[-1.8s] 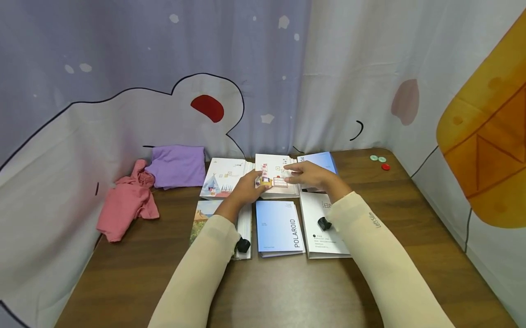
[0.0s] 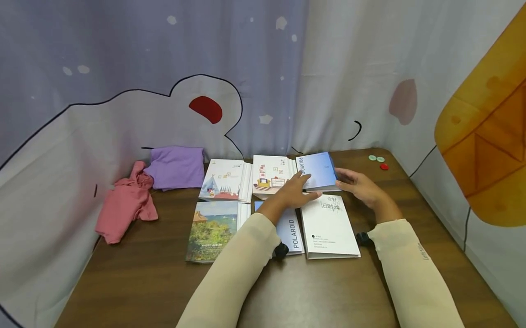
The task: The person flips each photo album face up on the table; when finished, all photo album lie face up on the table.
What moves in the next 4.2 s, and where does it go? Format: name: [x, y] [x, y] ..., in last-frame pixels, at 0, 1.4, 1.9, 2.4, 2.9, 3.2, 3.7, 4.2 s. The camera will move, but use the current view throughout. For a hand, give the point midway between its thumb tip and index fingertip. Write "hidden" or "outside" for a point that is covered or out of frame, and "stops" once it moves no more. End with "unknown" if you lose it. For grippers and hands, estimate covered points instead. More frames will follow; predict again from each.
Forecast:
blue gradient Polaroid photo album: [317, 171] [321, 166] [328, 161] [319, 166] [318, 166] [319, 167] [323, 172] [321, 173]
left hand: [312, 183] [320, 181] [327, 174] [318, 172] [315, 172] [316, 174] [315, 181] [312, 183]
right hand: [331, 175] [331, 168] [336, 163] [324, 168] [321, 176] [321, 178] [328, 180] [326, 183]

